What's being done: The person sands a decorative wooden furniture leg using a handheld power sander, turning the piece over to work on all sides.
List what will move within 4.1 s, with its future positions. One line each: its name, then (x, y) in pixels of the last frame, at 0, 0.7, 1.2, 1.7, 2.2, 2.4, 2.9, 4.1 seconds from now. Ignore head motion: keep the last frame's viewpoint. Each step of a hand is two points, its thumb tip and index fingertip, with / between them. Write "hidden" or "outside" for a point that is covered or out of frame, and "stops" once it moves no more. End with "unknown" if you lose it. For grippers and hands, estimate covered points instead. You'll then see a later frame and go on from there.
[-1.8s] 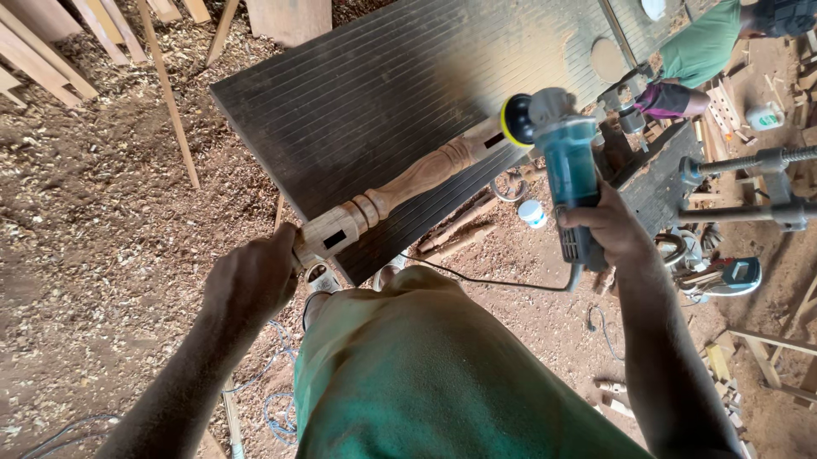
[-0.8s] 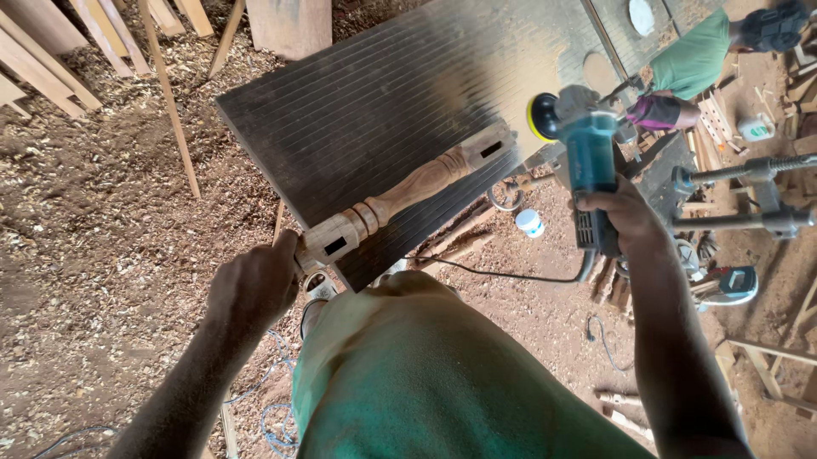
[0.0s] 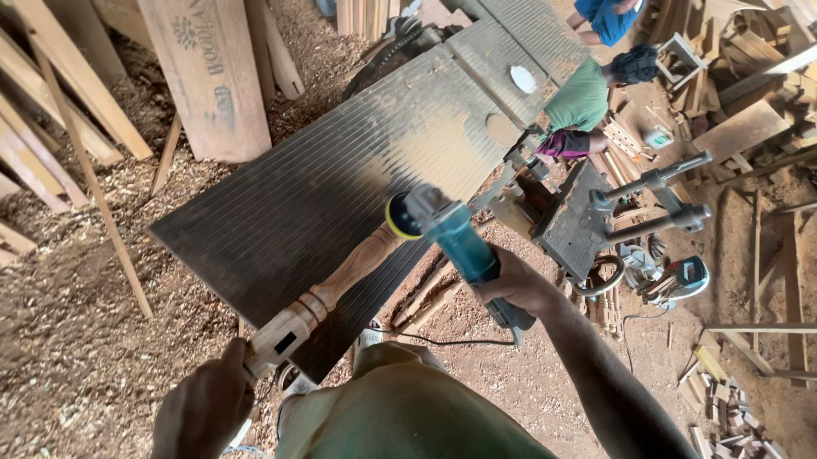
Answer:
teal power sander with yellow disc: (462, 247) (486, 226) (474, 238) (473, 237) (481, 232) (473, 235) (499, 228) (481, 265)
left hand: (247, 374)/(243, 364) (243, 371)/(238, 370) (256, 377)/(250, 358) (244, 373)/(240, 369) (248, 378)/(244, 368) (247, 379)/(244, 370) (273, 395)/(256, 370) (264, 385)/(245, 373)
right hand: (478, 296)/(471, 259) (486, 272)/(484, 223) (478, 282)/(474, 251) (481, 282)/(473, 258) (486, 277)/(478, 237) (484, 281)/(478, 247) (509, 271)/(500, 243) (497, 312)/(486, 280)

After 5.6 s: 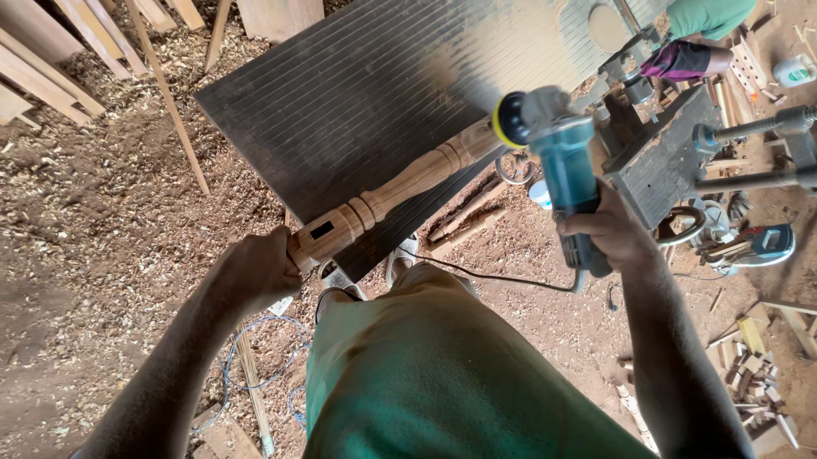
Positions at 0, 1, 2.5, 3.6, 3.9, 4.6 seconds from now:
teal power sander with yellow disc: (567, 172) (621, 148) (560, 200) (589, 169) (579, 179) (559, 203)
left hand: (293, 282)/(287, 259) (295, 263)/(282, 254) (297, 268)/(281, 258) stops
right hand: (556, 230)/(555, 199) (611, 204)/(600, 180) (564, 254)/(562, 223) (574, 227)/(574, 197) (572, 238)/(570, 205) (562, 257)/(560, 221)

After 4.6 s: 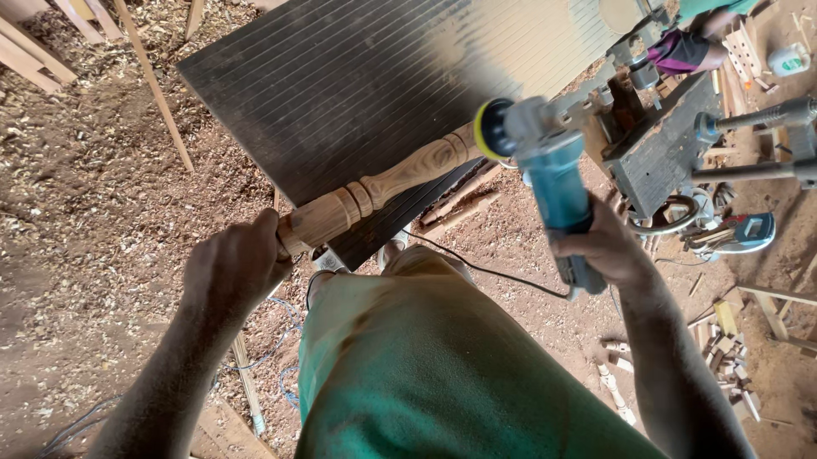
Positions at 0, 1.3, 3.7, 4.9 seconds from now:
turned wooden furniture leg: (396, 180) (377, 160) hidden (373, 137)
teal power sander with yellow disc: (555, 186) (578, 158) (498, 214) hidden
right hand: (557, 242)/(556, 205) (565, 215)/(580, 175) (513, 235)/(507, 228) (497, 253)/(498, 248)

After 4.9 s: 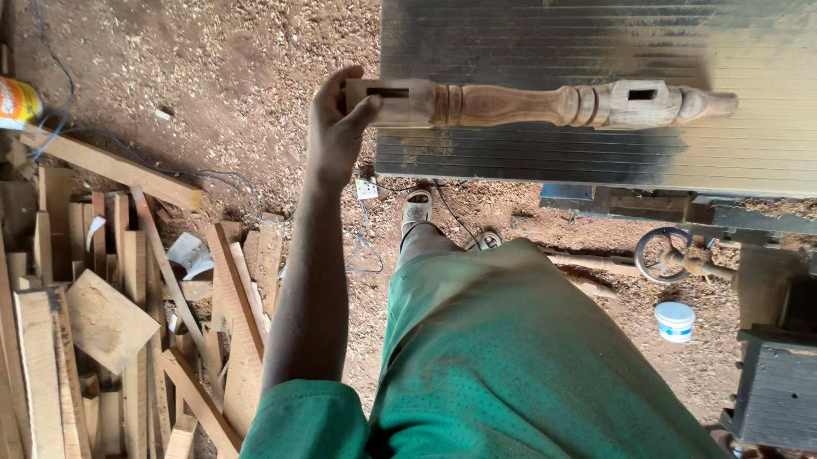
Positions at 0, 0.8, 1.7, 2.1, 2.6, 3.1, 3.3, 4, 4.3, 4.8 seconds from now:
turned wooden furniture leg: (536, 105) (545, 129) (529, 85) stops
teal power sander with yellow disc: hidden (607, 361) (767, 375) (731, 287) (708, 240) (700, 238) (697, 237) (714, 218) (718, 220) (699, 225)
left hand: (379, 101)/(364, 73) (386, 107)/(381, 97) (673, 397)/(705, 352) (723, 336)/(745, 329) (710, 288)/(725, 258) (703, 287)/(710, 266) (706, 285)/(710, 269) (717, 267)/(713, 264) (720, 266)/(715, 259) (714, 272)/(717, 266)
right hand: (568, 350)/(573, 351) (595, 385)/(596, 387) (666, 415)/(692, 384) (635, 337)/(694, 295) (642, 298)/(690, 259) (639, 293)/(687, 254) (637, 294)/(683, 256) (650, 275)/(685, 240) (651, 276)/(689, 242) (645, 284)/(682, 246)

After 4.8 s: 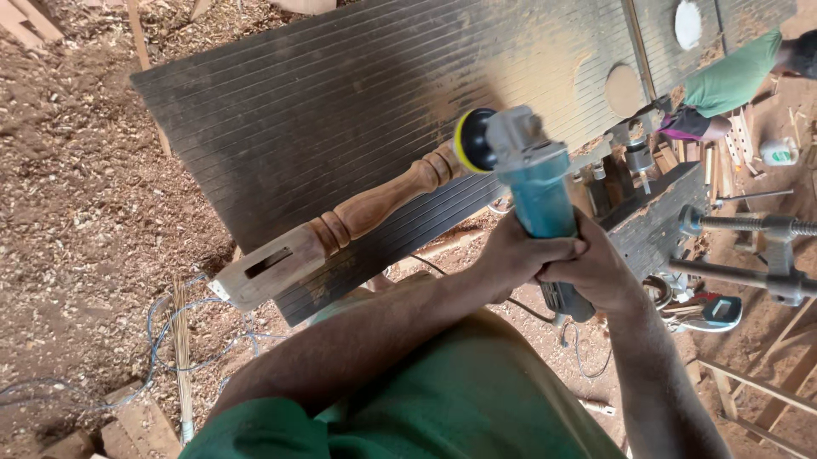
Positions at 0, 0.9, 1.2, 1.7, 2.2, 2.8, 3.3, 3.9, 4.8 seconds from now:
teal power sander with yellow disc: (543, 204) (549, 210) (552, 212) (562, 200) (553, 204) (551, 182) (544, 197) (548, 193) (567, 186)
left hand: (580, 244)/(568, 227) (583, 256)/(565, 229) (587, 259)/(565, 232) (590, 242)/(572, 227) (583, 245)/(568, 224) (580, 226)/(567, 214) (576, 237)/(559, 214) (581, 232)/(562, 208) (594, 231)/(579, 213)
right hand: (539, 269)/(537, 221) (541, 275)/(543, 229) (544, 278)/(544, 231) (547, 261)/(548, 217) (542, 263)/(545, 212) (538, 244)/(541, 200) (534, 260)/(536, 217) (536, 256)/(537, 214) (546, 245)/(553, 204)

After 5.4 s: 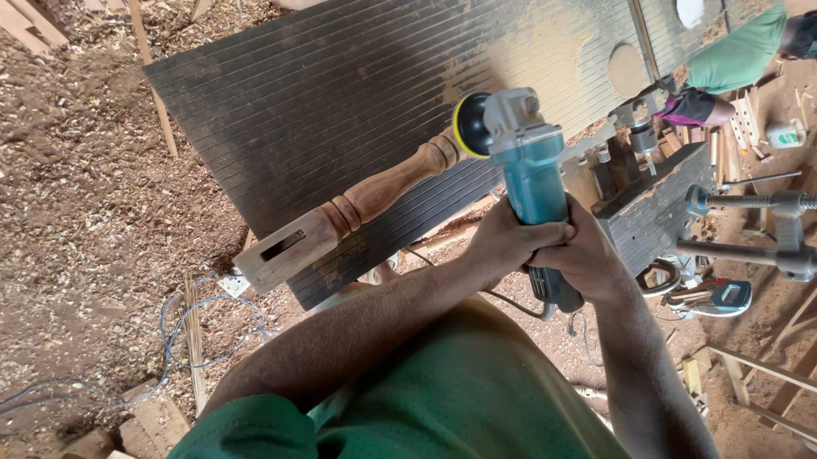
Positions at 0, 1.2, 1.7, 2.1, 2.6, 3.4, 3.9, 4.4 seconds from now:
teal power sander with yellow disc: (534, 190) (538, 216) (554, 181) (553, 181) (536, 192) (599, 197) (624, 227) (582, 227)
left hand: (569, 230)/(552, 209) (577, 255)/(559, 227) (580, 225)/(565, 210) (580, 226)/(563, 208) (572, 227)/(555, 202) (620, 247)/(602, 223) (437, 235)/(421, 172) (386, 212)/(363, 167)
right hand: (528, 250)/(530, 206) (536, 277)/(535, 227) (539, 245)/(538, 206) (542, 242)/(540, 201) (532, 251)/(533, 206) (572, 261)/(581, 211) (584, 288)/(588, 249) (551, 289)/(559, 244)

